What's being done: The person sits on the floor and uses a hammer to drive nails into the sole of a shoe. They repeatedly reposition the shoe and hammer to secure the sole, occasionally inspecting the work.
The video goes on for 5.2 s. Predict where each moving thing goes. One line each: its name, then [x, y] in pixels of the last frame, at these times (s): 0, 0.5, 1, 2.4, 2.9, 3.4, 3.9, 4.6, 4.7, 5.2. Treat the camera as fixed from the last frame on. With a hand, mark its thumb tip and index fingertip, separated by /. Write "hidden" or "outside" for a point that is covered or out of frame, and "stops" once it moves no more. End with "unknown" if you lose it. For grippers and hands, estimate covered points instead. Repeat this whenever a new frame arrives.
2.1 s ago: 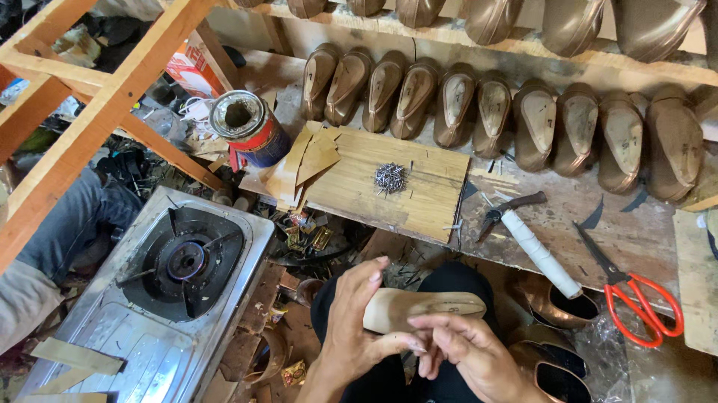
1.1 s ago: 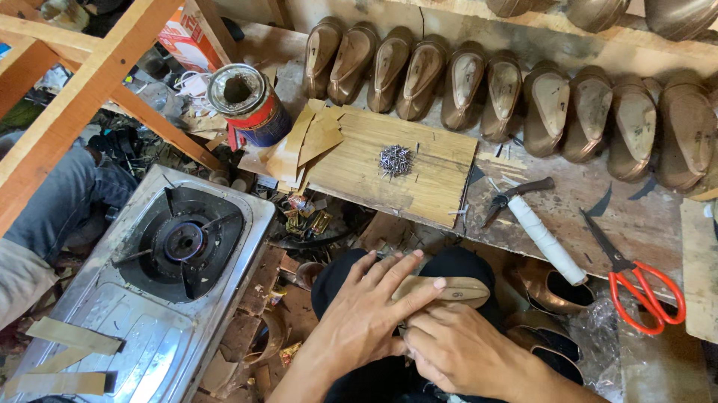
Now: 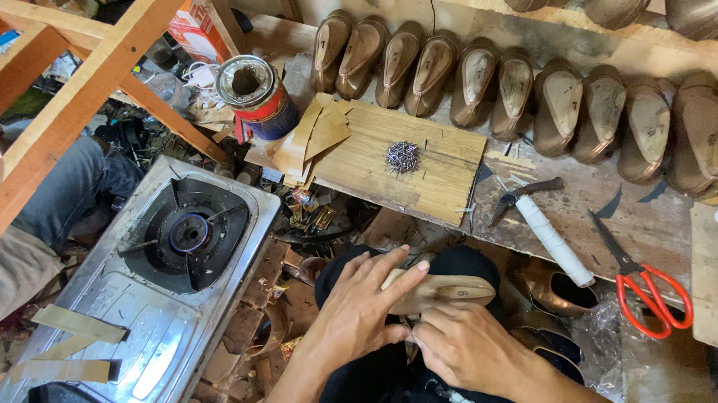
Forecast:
wooden shoe last: [432, 293] [423, 290] [423, 288] [242, 202] [386, 294] [414, 310] stops
bronze shoe upper: hidden outside outside outside outside outside [404, 334] [376, 301] [377, 304] [366, 306]
left hand: [401, 337]/[424, 263] [415, 325]/[415, 258] [397, 307]/[382, 262] [360, 274]/[349, 252] [188, 301]/[164, 276] [86, 290]/[67, 295] [390, 369]/[375, 337] [331, 306]/[322, 302] [328, 309]/[319, 303] [320, 312]/[314, 306]
right hand: [422, 347]/[431, 340] [447, 302]/[449, 295] [458, 303]/[455, 273] [269, 192]/[269, 179] [434, 294]/[425, 267] [437, 352]/[435, 328] [477, 372]/[472, 344] [486, 322]/[493, 294] [504, 334]/[509, 310] outside

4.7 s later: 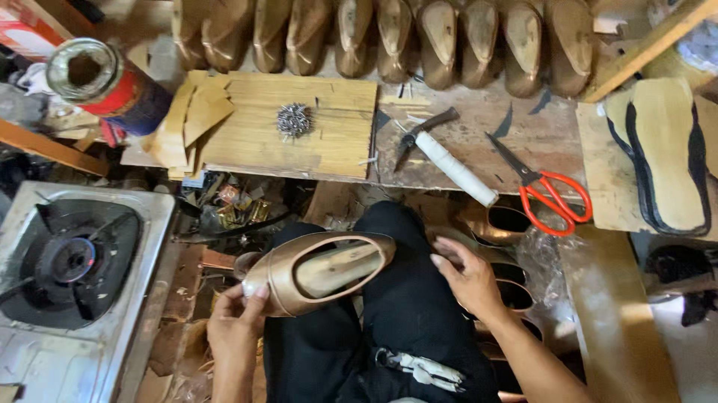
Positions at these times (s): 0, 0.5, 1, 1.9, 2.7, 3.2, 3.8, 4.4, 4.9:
bronze shoe upper: [317, 273] [308, 278] [311, 276] hidden [251, 274] [251, 274] [324, 255] [330, 267] [326, 270]
bronze shoe upper: hidden [490, 296] [484, 297] [372, 272] outside outside outside stops
bronze shoe upper: hidden hidden hidden [238, 345] outside outside hidden hidden hidden
left hand: [261, 290]/[252, 287] [254, 295]/[248, 291] [249, 296]/[225, 283] outside/[222, 316] outside outside [261, 293]/[262, 278] [270, 284]/[269, 285] [263, 283]/[263, 290]
right hand: [437, 265]/[438, 241] [499, 384]/[505, 371] [478, 302]/[484, 283] [448, 309]/[436, 263] [43, 41]/[10, 7] outside [406, 273]/[383, 204] [391, 251]/[386, 217] [392, 256]/[386, 232]

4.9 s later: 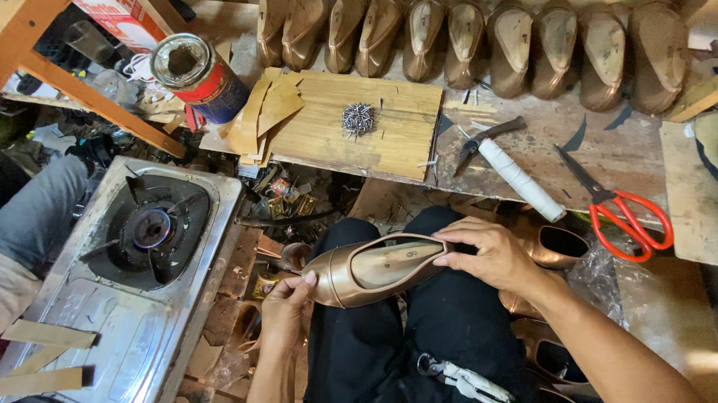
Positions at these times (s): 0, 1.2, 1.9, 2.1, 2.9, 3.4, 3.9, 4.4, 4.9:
wooden shoe last: [389, 265] [388, 294] [401, 323] [400, 326] [398, 326] [411, 273] [367, 333] [373, 345] [362, 326]
bronze shoe upper: [376, 272] [380, 291] [390, 313] [389, 314] [384, 320] [395, 285] [377, 320] [378, 339] [364, 325]
pliers with white-wrapped handles: [463, 380] [463, 380] [463, 380] [463, 380] [463, 380] [463, 380] [463, 380] [463, 380] [447, 373]
left hand: [309, 277]/[308, 284] [297, 305]/[300, 310] [308, 328]/[308, 328] [310, 328]/[309, 328] [299, 326]/[302, 331] [328, 308]/[331, 317] [364, 350]/[351, 306] [379, 332]/[384, 303] [351, 287]/[353, 269]
right hand: [443, 266]/[438, 241] [453, 297]/[445, 260] [470, 326]/[458, 292] [472, 329]/[460, 297] [472, 339]/[461, 315] [385, 342]/[379, 323] [399, 333]/[402, 297] [400, 339]/[394, 311] [441, 373]/[442, 334]

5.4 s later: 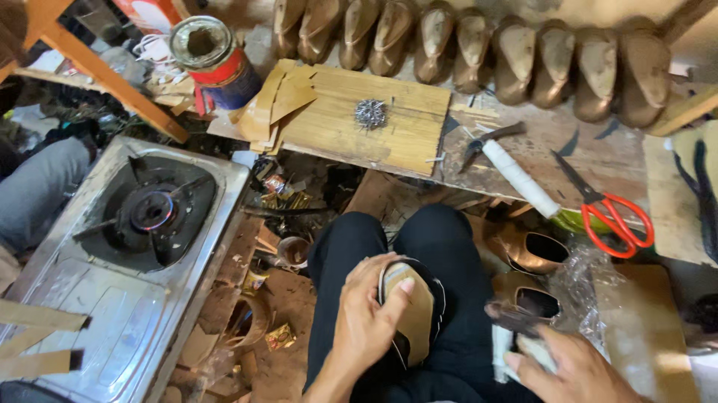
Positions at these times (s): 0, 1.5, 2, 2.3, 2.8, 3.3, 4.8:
wooden shoe last: [412, 313] hidden hidden [436, 319] [446, 323] [430, 327] [407, 298]
bronze shoe upper: [412, 311] hidden [442, 287] [438, 308] [447, 314] [428, 325] [406, 296]
pliers with white-wrapped handles: [518, 338] [516, 332] [474, 302] [468, 301] [479, 312] [468, 313] [442, 287]
left hand: [406, 285]/[398, 262] [476, 344]/[473, 305] [445, 303]/[440, 259] [430, 289]/[439, 253] [436, 294]/[452, 268] [437, 277]/[438, 274] [389, 277]/[398, 239]
right hand: [514, 359]/[510, 327] [529, 345]/[540, 350] [473, 315]/[479, 306] [465, 314]/[472, 302] [476, 329]/[480, 321] [464, 329]/[481, 328] [437, 308]/[447, 287]

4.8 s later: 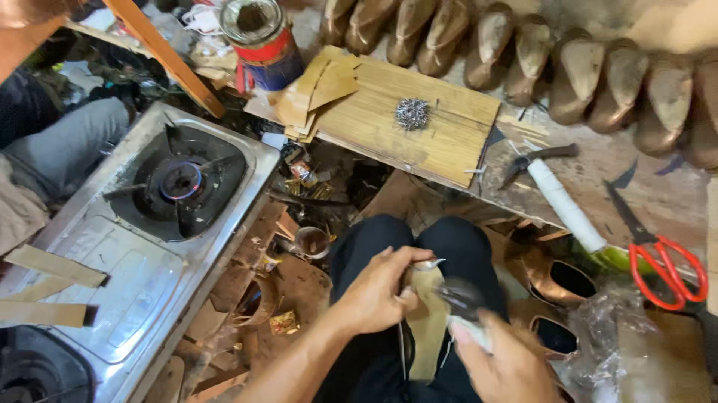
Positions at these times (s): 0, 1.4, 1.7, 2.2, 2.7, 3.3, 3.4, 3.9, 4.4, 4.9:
wooden shoe last: [425, 319] [408, 293] [410, 302] [405, 361] [429, 396] outside outside [460, 315] [428, 282] [425, 289]
bronze shoe upper: [425, 317] [401, 292] [402, 299] [401, 343] [429, 360] [444, 380] [446, 378] [461, 337] [432, 282] [428, 287]
pliers with white-wrapped handles: [469, 319] outside outside outside outside outside outside outside [552, 390] outside
left hand: [410, 294]/[425, 255] [359, 273]/[367, 251] [360, 284]/[368, 265] [375, 335]/[383, 299] [394, 354]/[391, 343] [398, 362]/[441, 346] [401, 358]/[457, 342] [445, 363]/[439, 318] [465, 320]/[458, 282] [461, 318]/[455, 288]
right hand: [454, 334]/[468, 313] [450, 350]/[466, 313] [452, 346]/[470, 326] [466, 374]/[452, 351] [475, 368]/[479, 365] [491, 385]/[485, 380] [491, 386]/[486, 381] [475, 383]/[474, 353] outside/[509, 374] outside/[672, 305]

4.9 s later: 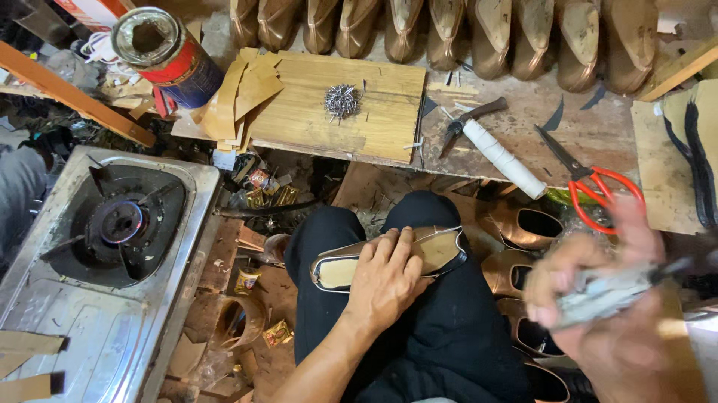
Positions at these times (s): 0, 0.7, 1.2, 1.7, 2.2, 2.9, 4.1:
pliers with white-wrapped handles: [611, 291] [451, 283] [425, 236] [461, 242] [497, 255] [499, 253] [454, 266]
right hand: [591, 316]/[588, 220] [459, 278]/[461, 284] [443, 253]/[452, 255] [463, 274]/[466, 257] [471, 268]/[469, 268] [470, 275]/[474, 266] [452, 267]/[456, 269]

